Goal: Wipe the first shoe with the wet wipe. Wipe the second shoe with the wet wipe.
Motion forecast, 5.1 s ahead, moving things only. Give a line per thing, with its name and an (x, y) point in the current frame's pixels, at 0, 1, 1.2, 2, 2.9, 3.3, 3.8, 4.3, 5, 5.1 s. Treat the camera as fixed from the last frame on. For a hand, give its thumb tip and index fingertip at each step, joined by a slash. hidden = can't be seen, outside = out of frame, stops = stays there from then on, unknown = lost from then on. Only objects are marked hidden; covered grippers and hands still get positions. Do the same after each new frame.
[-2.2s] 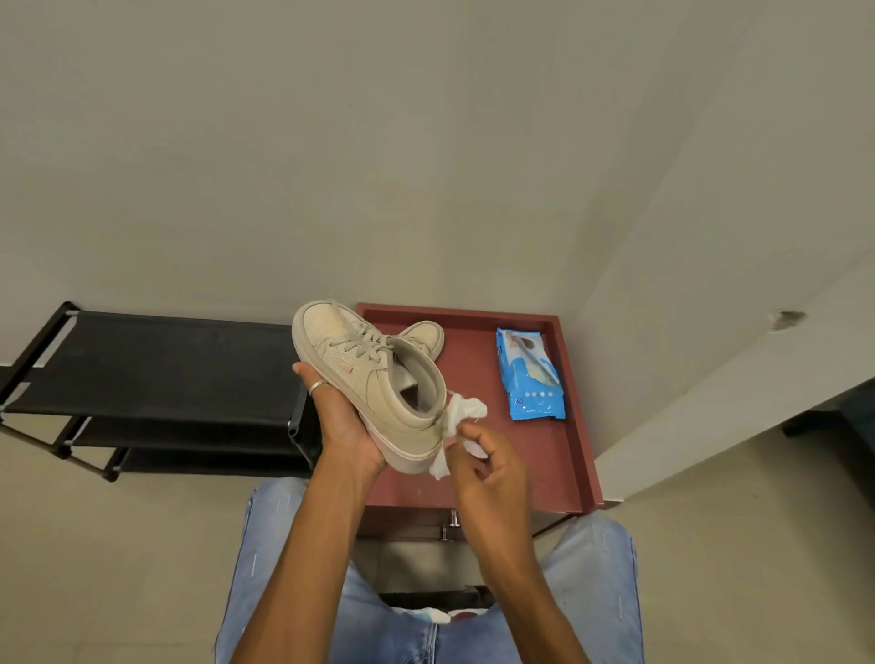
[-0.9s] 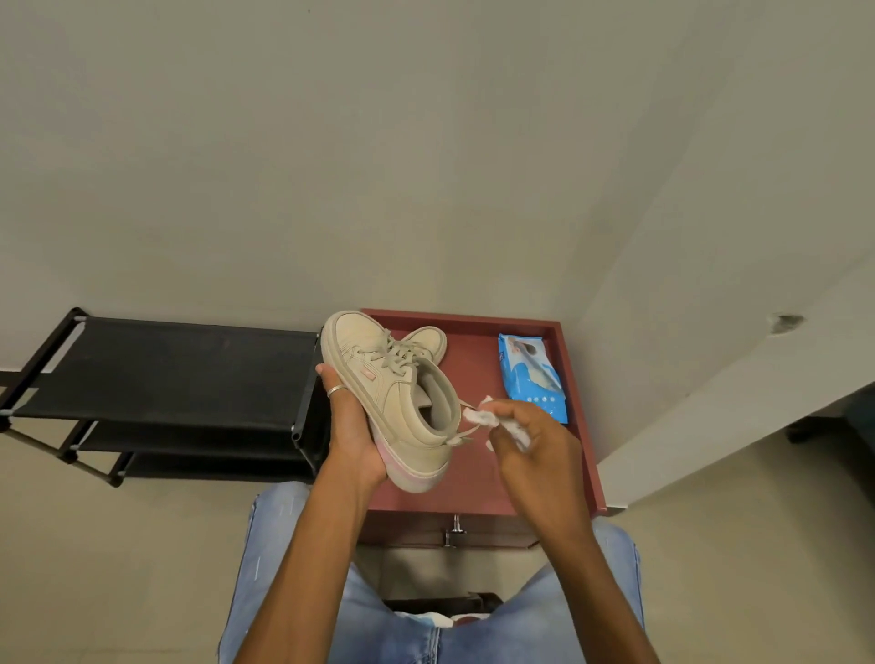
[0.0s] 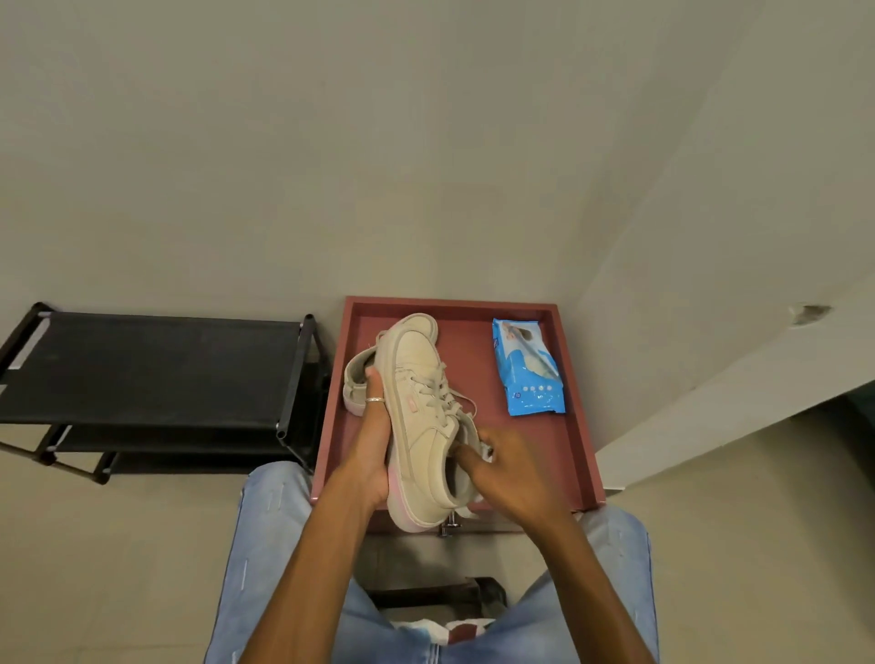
beige lace-up sneaker: (424, 427) (504, 422) (506, 419) (465, 363) stops
beige lace-up sneaker: (376, 367) (376, 367) (376, 367) (376, 367) (385, 347) (407, 343) (397, 382) (411, 413) (397, 440) (401, 458)
white wet wipe: (487, 453) hidden hidden hidden (456, 425) (427, 415) (467, 376) (436, 282) (484, 366) (487, 394)
left hand: (377, 367)/(435, 382) (450, 399)/(440, 381) (424, 402)/(409, 394) (395, 433)/(386, 413) (350, 396)/(344, 390) (350, 390)/(345, 381) (350, 412)/(356, 389) (356, 433)/(363, 410) (347, 453)/(343, 442) (359, 459)/(353, 448)
right hand: (456, 443)/(455, 461) (537, 439)/(540, 453) (535, 428)/(538, 443) (481, 373)/(485, 382) (448, 405)/(446, 402) (396, 419)/(420, 391) (432, 348)/(427, 356) (408, 265)/(418, 281) (493, 309)/(458, 346) (506, 343)/(463, 372)

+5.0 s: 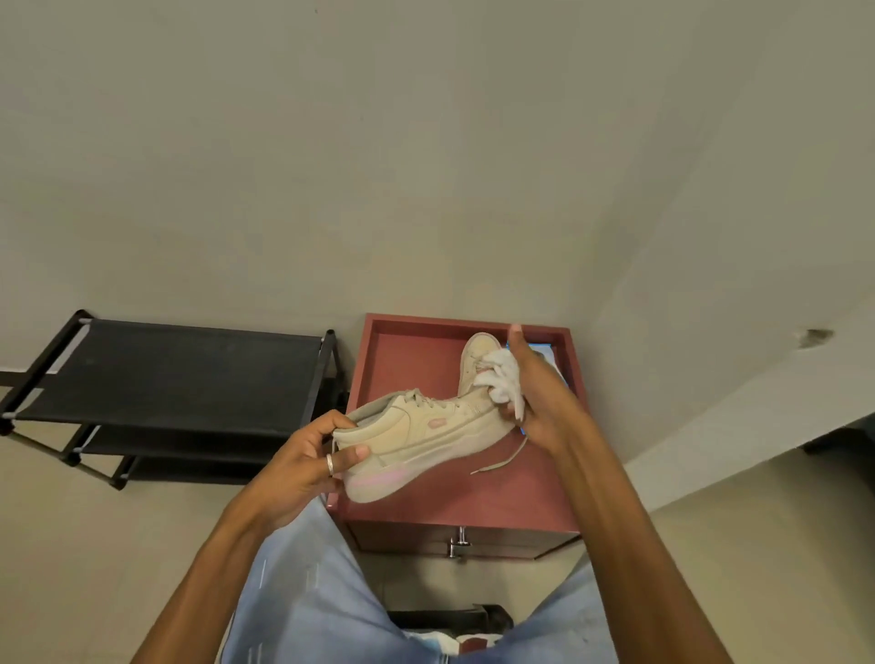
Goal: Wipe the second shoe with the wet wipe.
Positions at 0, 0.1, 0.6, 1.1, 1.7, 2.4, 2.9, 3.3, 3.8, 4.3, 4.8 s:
beige lace-up sneaker: (424, 437) (425, 456) (430, 489) (432, 477) (436, 478) (435, 478) (428, 478) (433, 473) (433, 480) (427, 483) (430, 488)
white wet wipe: (500, 379) (503, 407) (435, 458) (407, 463) (390, 458) (371, 478) (363, 478) (368, 477) (388, 458) (416, 450) (417, 456)
left hand: (371, 454)/(365, 447) (381, 461)/(374, 454) (410, 469)/(405, 476) (347, 442)/(392, 474) (345, 445)/(393, 477) (340, 443)/(394, 477) (342, 446)/(388, 483) (336, 441)/(393, 475) (336, 444)/(388, 481) (343, 444)/(386, 487) (350, 444)/(376, 493)
right hand: (511, 325)/(476, 360) (523, 358)/(480, 386) (448, 462)/(437, 448) (417, 512)/(400, 479) (395, 477)/(395, 468) (371, 517)/(368, 477) (352, 539)/(344, 502) (370, 509)/(367, 479) (398, 493)/(386, 479) (439, 476)/(422, 470) (435, 500)/(416, 481)

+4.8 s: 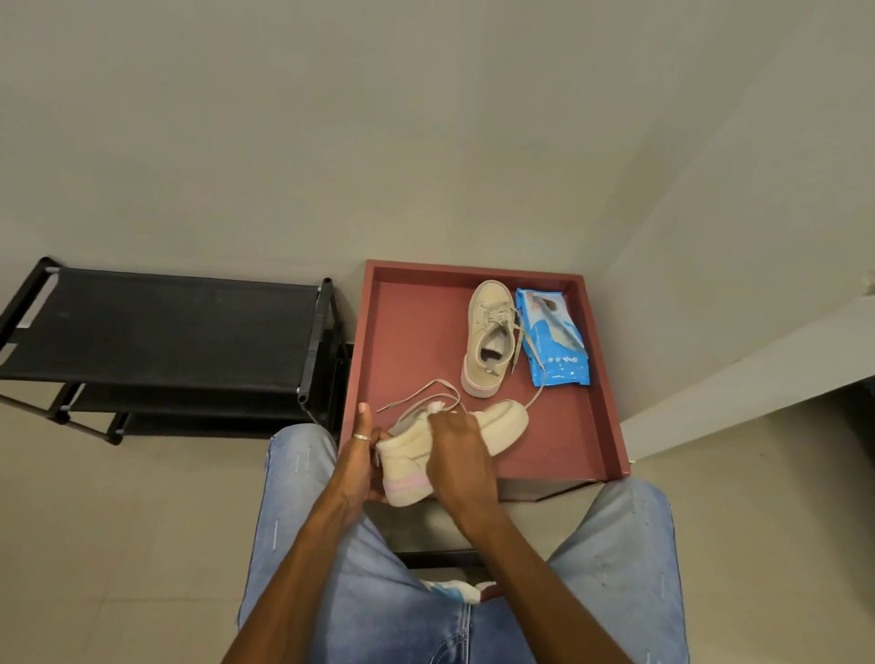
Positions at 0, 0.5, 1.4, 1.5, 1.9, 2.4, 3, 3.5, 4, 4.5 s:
white wet wipe: (433, 411) (429, 417) (390, 440) (395, 441) (378, 440) (479, 409) (453, 413) (489, 416) (514, 422) (491, 434)
left hand: (364, 401)/(393, 450) (370, 403)/(400, 449) (370, 403)/(413, 441) (367, 403)/(416, 437) (370, 405)/(409, 447) (368, 403)/(405, 443) (426, 457)/(403, 425) (428, 469)/(411, 422) (429, 470)/(414, 422) (429, 461)/(413, 416)
right hand: (454, 455)/(433, 436) (447, 467)/(423, 439) (386, 489)/(377, 462) (395, 483)/(392, 454) (371, 494)/(366, 474) (483, 442)/(468, 421) (455, 451)/(439, 435) (498, 448)/(487, 429) (519, 435)/(512, 419) (486, 468)/(484, 442)

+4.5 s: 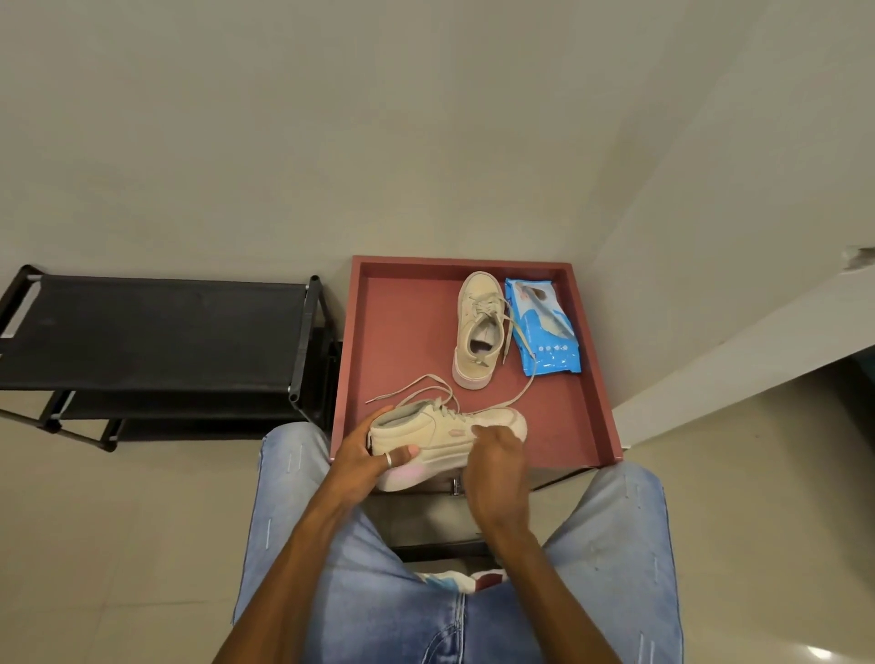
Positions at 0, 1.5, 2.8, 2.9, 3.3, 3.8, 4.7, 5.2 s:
white wet wipe: (480, 426) (424, 424) (454, 407) (424, 424) (464, 402) (464, 402) (471, 403) (475, 403)
left hand: (419, 455)/(402, 412) (352, 396)/(393, 422) (401, 429)/(389, 431) (400, 429)/(389, 430) (408, 433)/(389, 427) (412, 443)/(385, 426) (421, 451)/(385, 426) (422, 449)/(386, 423)
right hand: (476, 459)/(473, 434) (431, 468)/(423, 438) (446, 449)/(441, 431) (415, 468)/(407, 447) (460, 439)/(454, 428) (465, 445)/(458, 432) (476, 444)/(462, 425) (478, 443)/(466, 420)

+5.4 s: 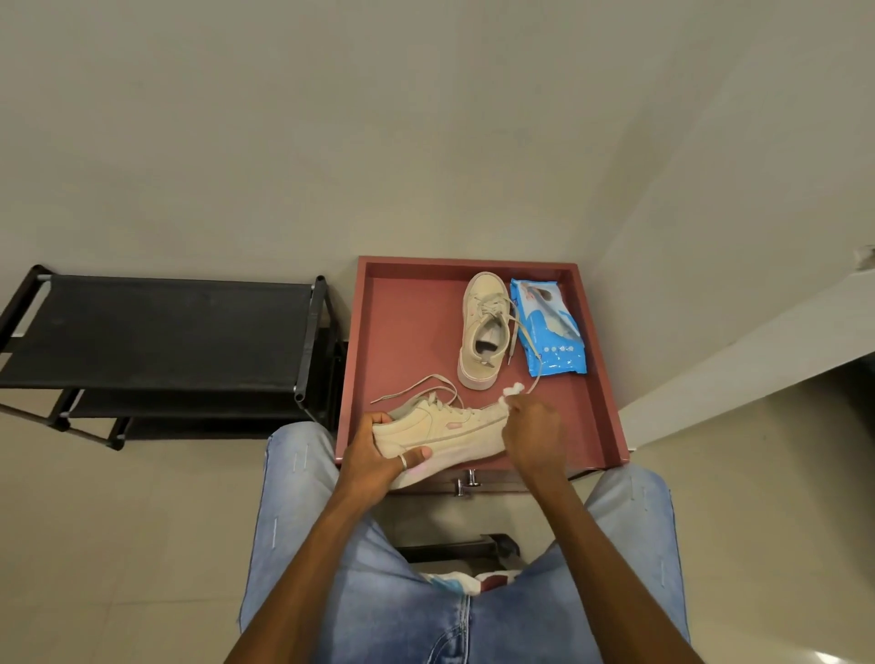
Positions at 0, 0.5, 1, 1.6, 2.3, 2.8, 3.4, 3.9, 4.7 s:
beige lace-up sneaker: (443, 437) (448, 443) (449, 441) (455, 451) (450, 449) (444, 434) (438, 422) stops
white wet wipe: (511, 394) (528, 406) (525, 405) (510, 415) (489, 420) (455, 409) (423, 428) (403, 443) (386, 448)
left hand: (428, 453)/(395, 425) (428, 461)/(398, 429) (429, 460)/(398, 428) (433, 471)/(408, 436) (431, 466)/(404, 430) (391, 405)/(400, 423) (330, 398)/(389, 417) stops
right hand: (520, 417)/(507, 399) (538, 422)/(526, 409) (530, 427)/(520, 411) (526, 438)/(508, 424) (506, 440)/(486, 428) (457, 450)/(441, 428) (435, 462)/(419, 442) (421, 480)/(404, 461) (394, 487)/(378, 475)

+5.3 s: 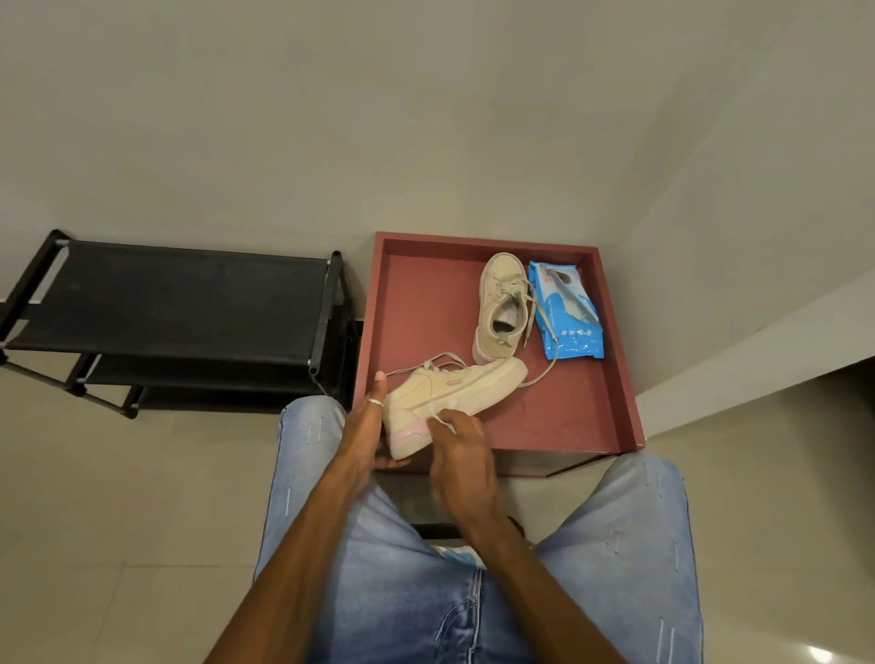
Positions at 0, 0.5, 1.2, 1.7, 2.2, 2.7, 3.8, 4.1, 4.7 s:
white wet wipe: (440, 419) (439, 404) (475, 388) (495, 412) (474, 389) (461, 404) (521, 382) (528, 380) (531, 401)
left hand: (380, 374)/(402, 398) (437, 434)/(394, 398) (439, 425)/(397, 391) (438, 428)/(397, 391) (440, 425)/(398, 391) (440, 425)/(398, 391) (437, 444)/(404, 392) stops
right hand: (439, 451)/(428, 429) (447, 428)/(439, 410) (478, 416)/(471, 399) (502, 397)/(500, 391) (472, 419)/(471, 385) (464, 415)/(465, 414) (521, 384)/(519, 375) (529, 377)/(528, 375) (537, 399)/(534, 395)

